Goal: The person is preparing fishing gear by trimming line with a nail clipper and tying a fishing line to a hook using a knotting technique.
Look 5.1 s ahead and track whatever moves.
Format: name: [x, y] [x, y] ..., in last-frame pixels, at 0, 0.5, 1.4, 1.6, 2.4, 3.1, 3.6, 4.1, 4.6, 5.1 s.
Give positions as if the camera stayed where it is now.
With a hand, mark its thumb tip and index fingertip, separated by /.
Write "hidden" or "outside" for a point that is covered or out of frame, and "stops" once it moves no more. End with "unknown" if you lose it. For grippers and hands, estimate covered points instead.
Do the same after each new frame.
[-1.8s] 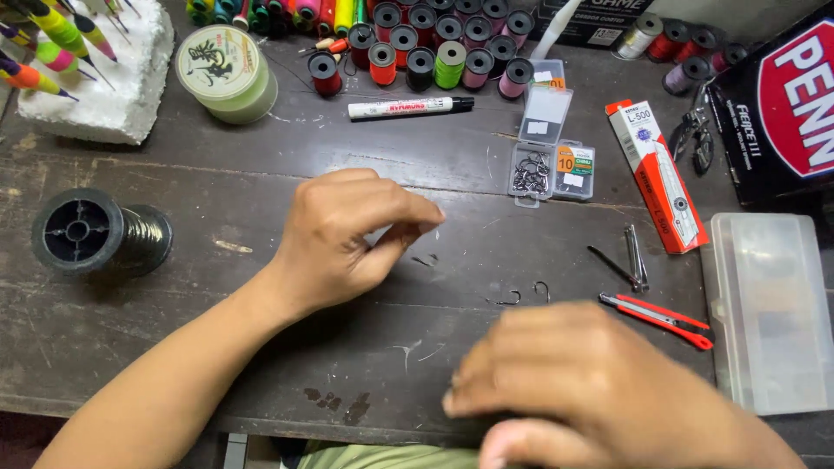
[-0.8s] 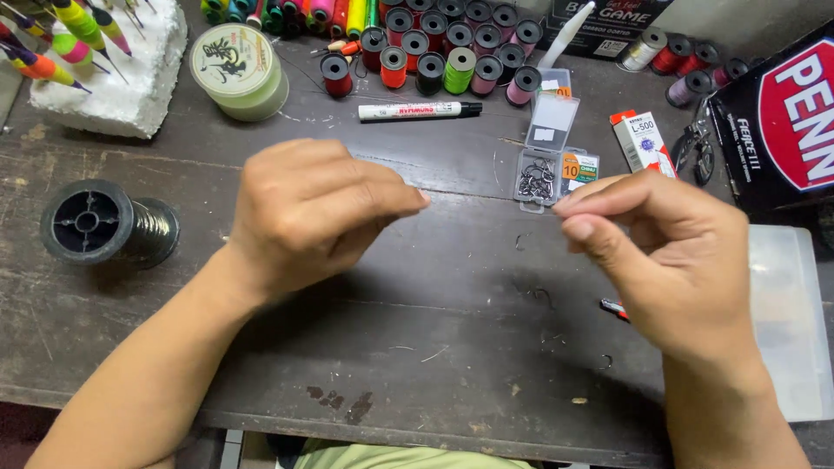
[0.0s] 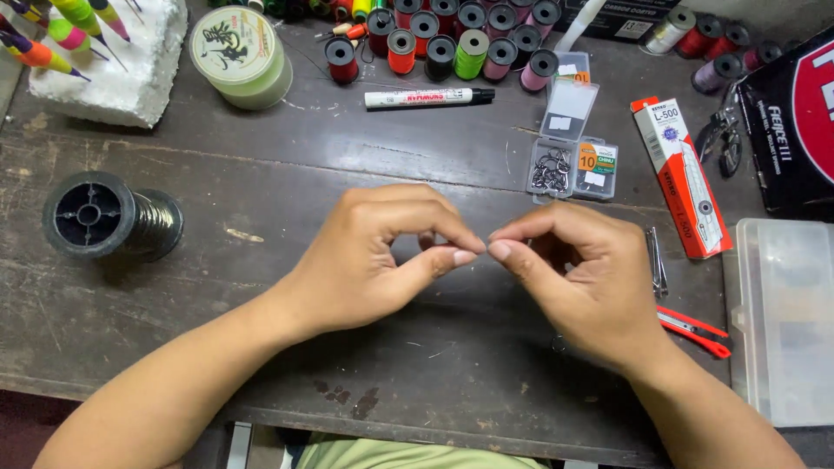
thin clear fishing line: [485, 251] [467, 254] [478, 244] [475, 245] [483, 246] [481, 237] [475, 243] [475, 244] [476, 241] [482, 243]
left hand: [472, 253]/[479, 254] [469, 245]/[460, 253] [485, 263]/[471, 238] [465, 240]/[465, 242] [447, 245]/[477, 247] [454, 232]/[475, 239] [456, 236]/[468, 247] [467, 248]/[470, 250] [449, 243]/[458, 239] [463, 239]/[470, 243]
right hand: [495, 243]/[498, 244] [478, 245]/[475, 241] [483, 245]/[480, 246] [480, 245]/[477, 244] [489, 243]/[486, 247] [492, 238]/[490, 248] [480, 251]/[485, 253] [481, 245]/[480, 237] [490, 240]/[484, 245] [495, 242]/[492, 240]

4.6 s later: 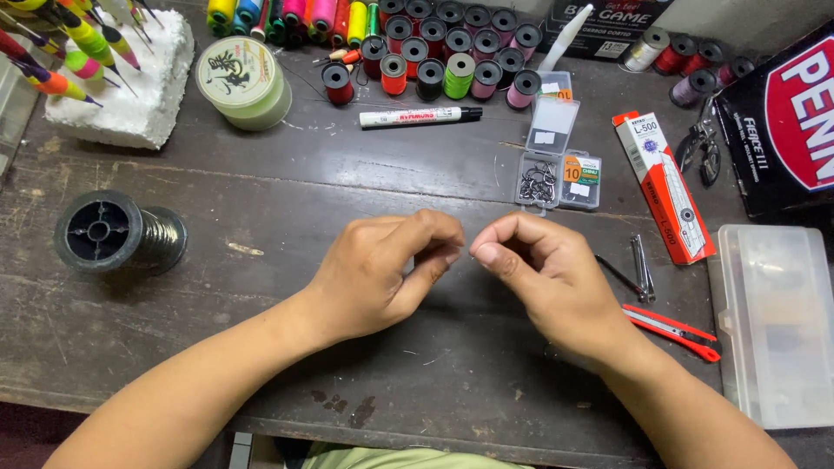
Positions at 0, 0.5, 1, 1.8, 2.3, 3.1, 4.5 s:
left hand: [441, 252]/[448, 248] [453, 248]/[460, 252] [453, 253]/[451, 255] [438, 249]/[462, 260] [440, 245]/[450, 256] [451, 257]/[460, 262] [449, 261]/[458, 266]
right hand: [480, 249]/[475, 254] [484, 250]/[482, 249] [472, 249]/[473, 246] [474, 261]/[476, 271] [474, 262]/[473, 273] [476, 265]/[478, 275] [483, 264]/[476, 254]

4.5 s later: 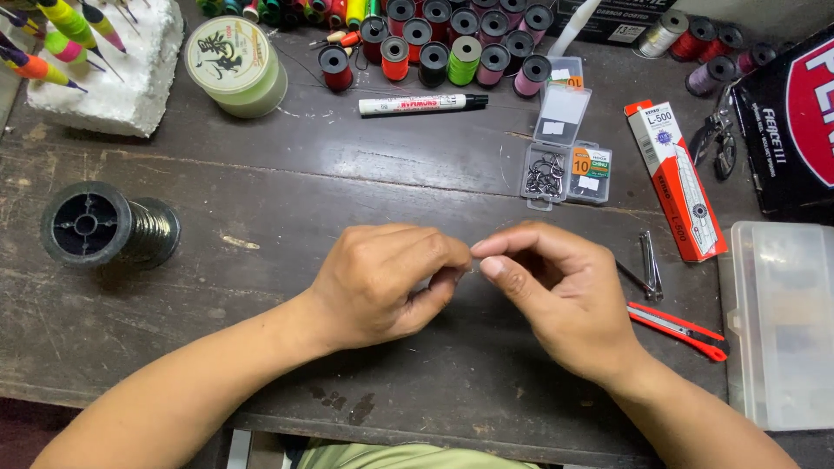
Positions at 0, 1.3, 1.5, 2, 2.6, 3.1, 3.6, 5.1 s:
right hand: [485, 264]/[477, 252] [479, 275]/[481, 282] [479, 272]/[481, 282] [480, 265]/[483, 276] [474, 273]/[478, 279] [480, 268]/[486, 277] [493, 265]/[495, 275] [487, 266]/[487, 276]

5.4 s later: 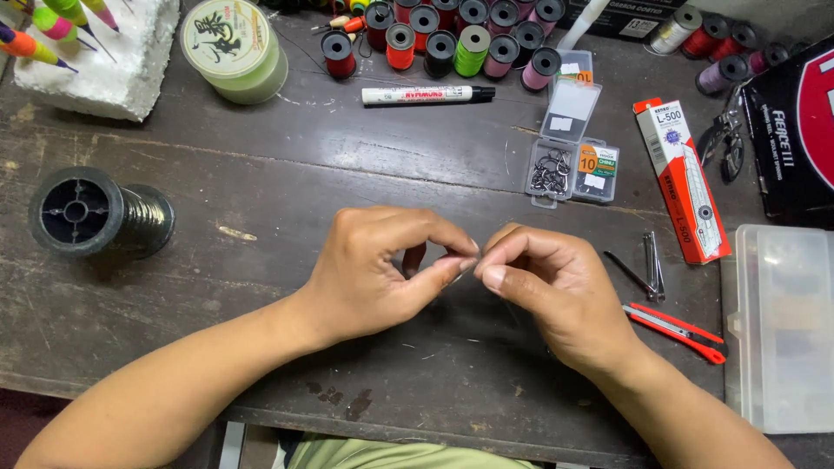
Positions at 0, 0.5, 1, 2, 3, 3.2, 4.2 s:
thin clear fishing line: [477, 264] [478, 267] [481, 264] [476, 262] [530, 266] [492, 271] [520, 269]
left hand: [468, 256]/[467, 256] [470, 261]/[477, 249] [477, 263]/[475, 260] [467, 254]/[468, 257] [468, 283]/[463, 286] [462, 278]/[460, 281] [467, 283]/[462, 286]
right hand: [485, 272]/[485, 280] [485, 266]/[485, 273] [487, 263]/[487, 268] [483, 262]/[476, 201] [644, 209]/[629, 212] [527, 272]/[522, 239] [605, 249]/[609, 245]

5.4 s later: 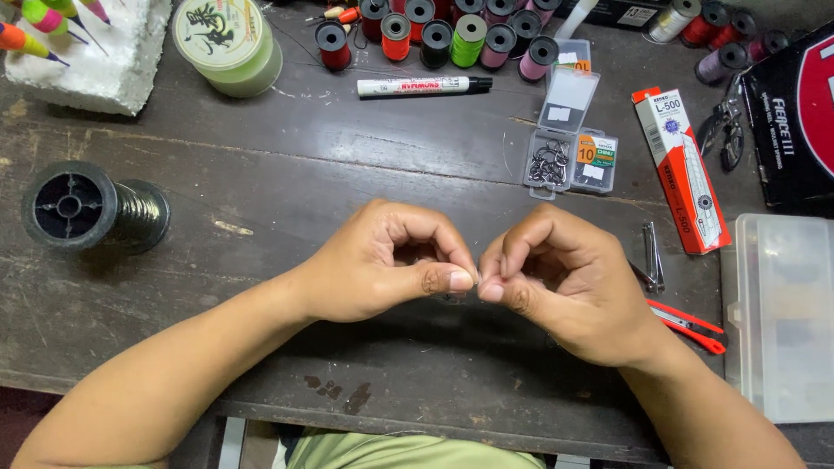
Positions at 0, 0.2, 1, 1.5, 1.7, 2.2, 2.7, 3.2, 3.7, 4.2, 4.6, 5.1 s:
thin clear fishing line: [477, 279] [478, 281] [472, 252] [471, 255] [475, 254] [465, 253] [468, 260] [484, 261] [514, 258] [475, 260] [480, 262] [482, 255]
small black fishing hook: [452, 297] [452, 298] [444, 289] [445, 290] [447, 289] [448, 289] [449, 289] [449, 289] [454, 285] [453, 281] stops
left hand: [469, 281]/[468, 280] [468, 282]/[474, 283] [471, 253]/[465, 260] [474, 252]/[464, 260] [473, 251]/[468, 258] [464, 253]/[465, 253] [464, 265]/[465, 268] [473, 262]/[467, 269] stops
right hand: [488, 290]/[513, 274] [488, 290]/[515, 274] [478, 259]/[456, 259] [479, 262]/[471, 266] [467, 269]/[491, 257] [445, 311]/[474, 241] [461, 280]/[465, 268] [574, 247]/[566, 245] [657, 224]/[638, 231] [475, 270]/[485, 253] [484, 262]/[493, 255] [492, 242]/[493, 236]

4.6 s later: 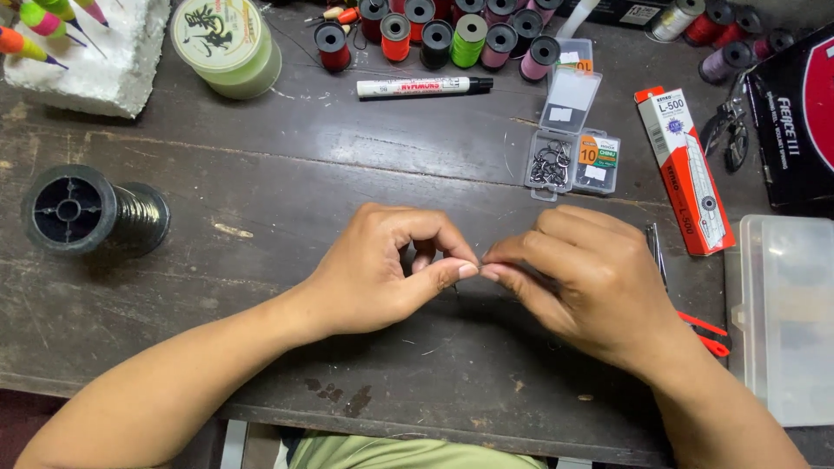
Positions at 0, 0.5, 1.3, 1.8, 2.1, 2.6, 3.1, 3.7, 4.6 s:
thin clear fishing line: [481, 266] [483, 258] [482, 251] [487, 253] [487, 248] [489, 244] [496, 237] [458, 266] [474, 265]
small black fishing hook: [455, 287] [459, 282] [486, 263] [496, 279] [512, 282] [521, 262] [513, 252] [487, 261] [447, 274]
left hand: [472, 265]/[468, 274] [470, 261]/[465, 270] [466, 249]/[462, 255] [466, 248]/[463, 254] [468, 249]/[464, 255] [465, 251]/[459, 257] [460, 235]/[454, 243] [439, 218]/[438, 226] [445, 228]/[439, 234]
right hand: [485, 265]/[494, 259] [493, 245]/[494, 240] [499, 248]/[498, 249] [500, 266]/[508, 262] [508, 246]/[513, 251] [515, 236]/[510, 220] [533, 236]/[532, 230] [456, 295]/[461, 288] [504, 259]/[499, 262]

